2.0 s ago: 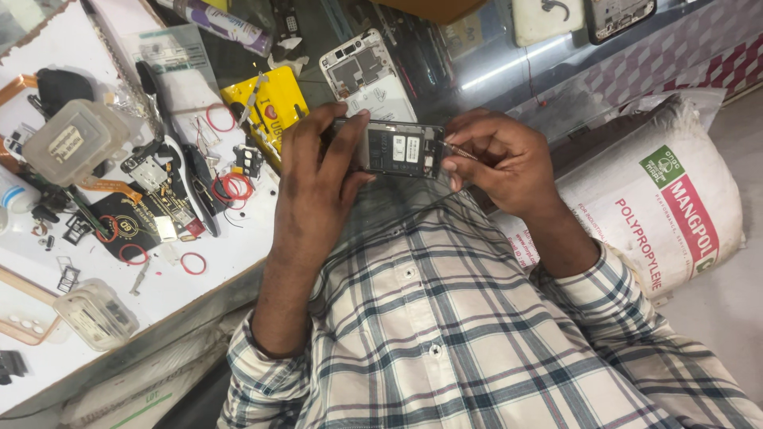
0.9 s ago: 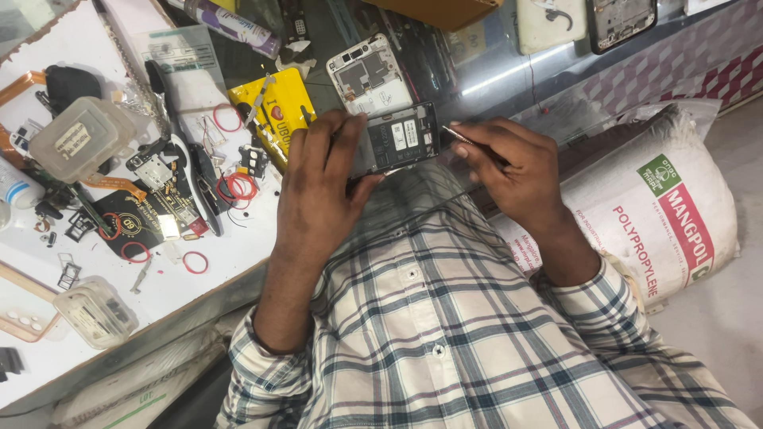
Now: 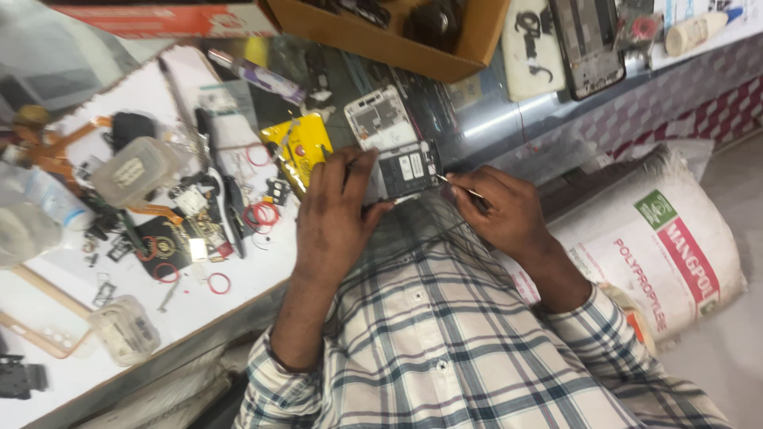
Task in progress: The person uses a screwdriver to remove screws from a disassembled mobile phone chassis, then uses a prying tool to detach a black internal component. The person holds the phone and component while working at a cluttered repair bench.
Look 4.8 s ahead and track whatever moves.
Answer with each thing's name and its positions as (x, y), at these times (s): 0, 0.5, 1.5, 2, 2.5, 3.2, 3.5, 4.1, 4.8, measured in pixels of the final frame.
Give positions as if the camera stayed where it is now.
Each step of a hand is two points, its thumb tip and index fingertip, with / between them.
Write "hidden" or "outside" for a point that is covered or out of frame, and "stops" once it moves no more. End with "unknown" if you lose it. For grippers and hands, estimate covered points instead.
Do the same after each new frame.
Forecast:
black opened phone chassis: (396, 174) (409, 174) (414, 175) (420, 183) (422, 176) (433, 172) (435, 172) (434, 175) (431, 168)
thin copper-colored screwdriver: (466, 192) (471, 186) hidden hidden hidden (494, 169) (488, 160) (496, 168) (489, 164)
left hand: (389, 212)/(372, 152) (397, 210)/(384, 155) (403, 207)/(393, 150) (420, 217)/(416, 147) (425, 209)/(419, 151) (437, 206)/(427, 148) (437, 207)/(429, 148) (435, 209)/(429, 149) (437, 201)/(427, 147)
right hand: (456, 192)/(452, 177) (464, 195)/(462, 173) (465, 197)/(460, 180) (462, 197)/(465, 192) (464, 195)/(461, 189) (480, 169)/(482, 154) (483, 169)/(486, 157) (484, 171)/(485, 155) (482, 162)/(482, 149)

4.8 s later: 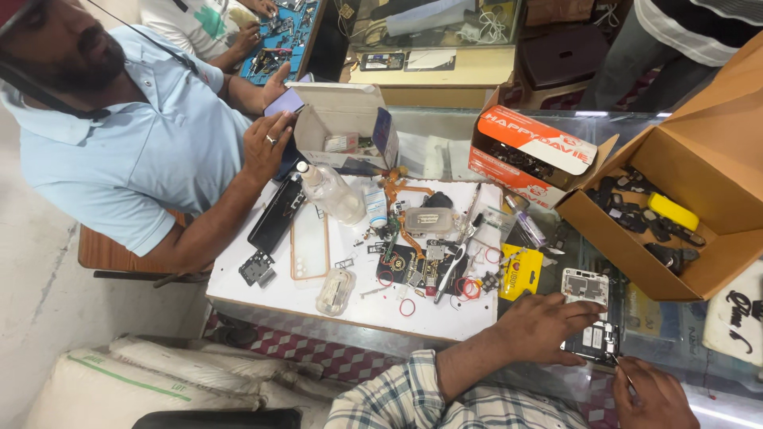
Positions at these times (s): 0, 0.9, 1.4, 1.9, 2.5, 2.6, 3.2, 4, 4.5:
black opened phone chassis: (585, 338) (569, 333) (572, 331) (573, 330) (571, 330) (571, 330) (576, 330) (572, 328) (569, 326)
thin copper-colored screwdriver: (626, 377) hidden hidden hidden hidden hidden (606, 367) (599, 360) (594, 358)
left hand: (577, 367)/(590, 322) (558, 360)/(583, 311) (564, 355)/(587, 312) (563, 356)/(585, 313) (561, 356)/(583, 314) (562, 356)/(582, 315) (567, 348)/(587, 306) (577, 352)/(579, 303) (575, 351)/(576, 303)
right hand: (619, 371)/(625, 360) (601, 365)/(609, 355) (601, 362)/(610, 349) (601, 361)/(610, 350) (602, 360)/(610, 349) (602, 360)/(610, 349) (597, 361)/(608, 356) (592, 353)/(601, 358) (589, 351)/(597, 358)

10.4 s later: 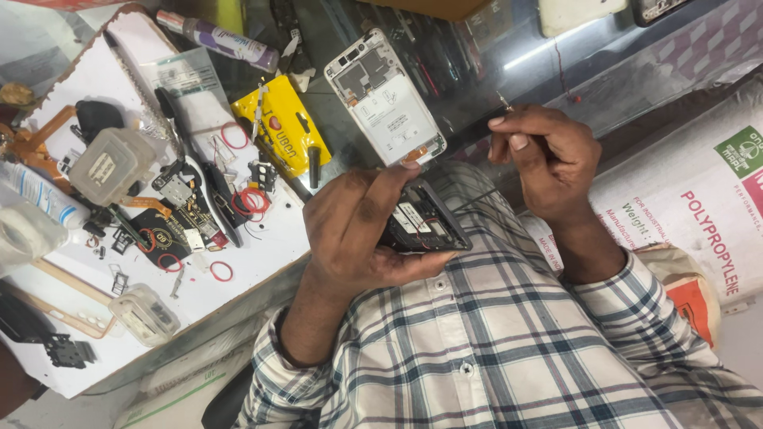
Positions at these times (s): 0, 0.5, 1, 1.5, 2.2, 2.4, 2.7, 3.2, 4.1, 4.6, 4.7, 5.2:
black opened phone chassis: (408, 222) (419, 236) (423, 165) (431, 168) (435, 167) (434, 165) (431, 165) (432, 153) (430, 162) (433, 164) (426, 160) (423, 138)
thin copper-colored screwdriver: (511, 112) (501, 116) (501, 163) (457, 191) (464, 188) (463, 184) (463, 182) (457, 168) (460, 174) (457, 178) (456, 175) (480, 167)
left hand: (463, 252)/(405, 166) (469, 264)/(415, 180) (455, 185)/(405, 112) (449, 183)/(403, 147) (452, 178)/(410, 145) (451, 180)/(410, 147) (446, 175)/(411, 146) (448, 158)/(415, 123) (453, 175)/(415, 121) (458, 179)/(416, 126) (453, 174)/(408, 122) (447, 159)/(405, 85)
right hand: (515, 136)/(500, 125) (507, 140)/(493, 132) (502, 169)/(504, 140) (468, 190)/(490, 172) (471, 183)/(495, 161) (473, 181)/(494, 161) (474, 178)/(495, 155) (470, 166)/(495, 143) (467, 173)/(493, 150) (466, 177)/(487, 152) (465, 176)/(486, 153) (476, 156)/(491, 143)

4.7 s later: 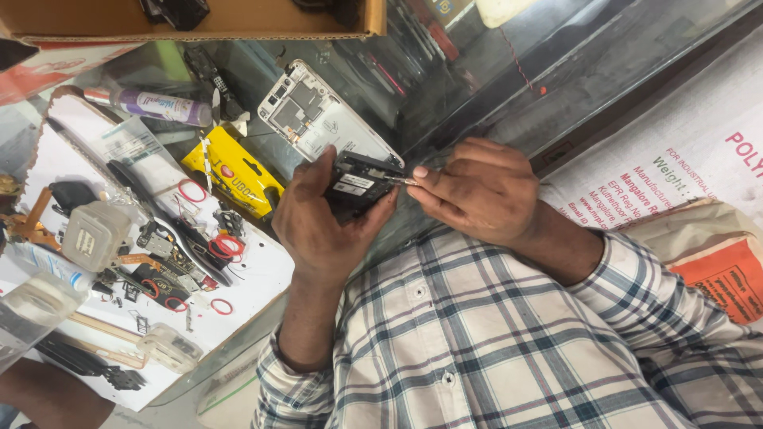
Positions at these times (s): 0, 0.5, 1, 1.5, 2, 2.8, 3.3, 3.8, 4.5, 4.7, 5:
black opened phone chassis: (355, 186) (357, 160) (360, 142) (351, 131) stops
thin copper-colored screwdriver: (410, 181) (434, 167) (425, 166) (427, 169) (439, 93) (480, 25) stops
tiny wire-like phone component: hidden hidden (388, 164) (381, 173) (338, 192) (368, 237) (391, 229) (388, 178) (394, 207) (391, 204) (403, 202)
left hand: (399, 186)/(326, 154) (388, 172)/(313, 119) (386, 179)/(302, 127) (382, 190)/(360, 172) (361, 214)/(314, 212) (347, 270)/(340, 256) (375, 249)/(355, 256) (391, 218)/(371, 213) (384, 230)/(372, 230) (385, 225)/(370, 225) (398, 224)/(378, 219)
right hand: (407, 188)/(412, 166) (411, 166)/(420, 152) (410, 169)/(408, 162) (407, 174)/(404, 168) (425, 117)/(414, 98) (373, 239)/(373, 237) (394, 232)/(391, 233) (408, 172)/(403, 166) (403, 205)/(407, 198) (397, 203)/(403, 197) (408, 189)/(411, 188)

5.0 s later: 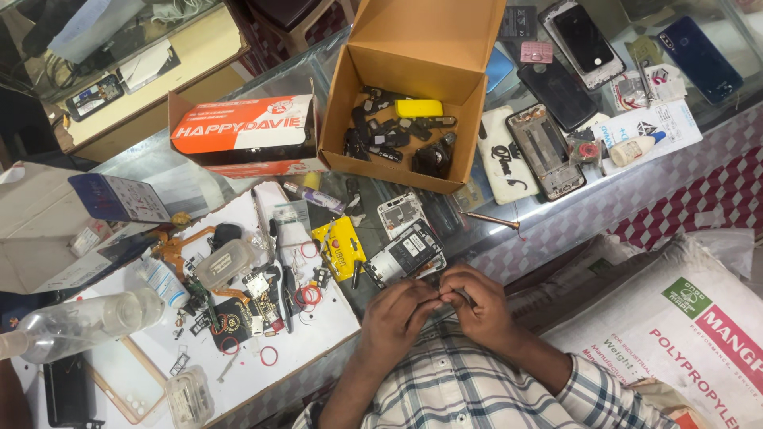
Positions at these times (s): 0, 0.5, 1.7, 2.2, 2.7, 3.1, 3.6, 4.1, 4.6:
black opened phone chassis: (403, 254) (403, 254) (403, 254) (403, 254) (403, 254) (403, 254) (403, 254) (386, 289) (385, 291)
thin copper-colored screwdriver: (491, 219) (491, 219) (475, 230) (464, 233) (451, 240) (452, 263) (486, 277) (434, 283) (425, 282)
tiny wire-like phone component: (441, 296) (437, 298) (267, 369) stops
left hand: (438, 305)/(430, 295) (436, 301)/(430, 292) (230, 391)/(212, 392) (346, 338)/(287, 305) (346, 330)/(314, 295) (329, 331)/(332, 312) (332, 330)/(333, 317) (337, 327)/(324, 320) (342, 326)/(323, 311)
right hand: (443, 292)/(446, 290) (441, 303)/(442, 292) (471, 244)/(470, 246) (448, 254)/(445, 246) (435, 253)/(428, 239) (437, 274)/(421, 252) (447, 289)/(433, 271) (380, 306)/(375, 265) (381, 304)/(368, 273)

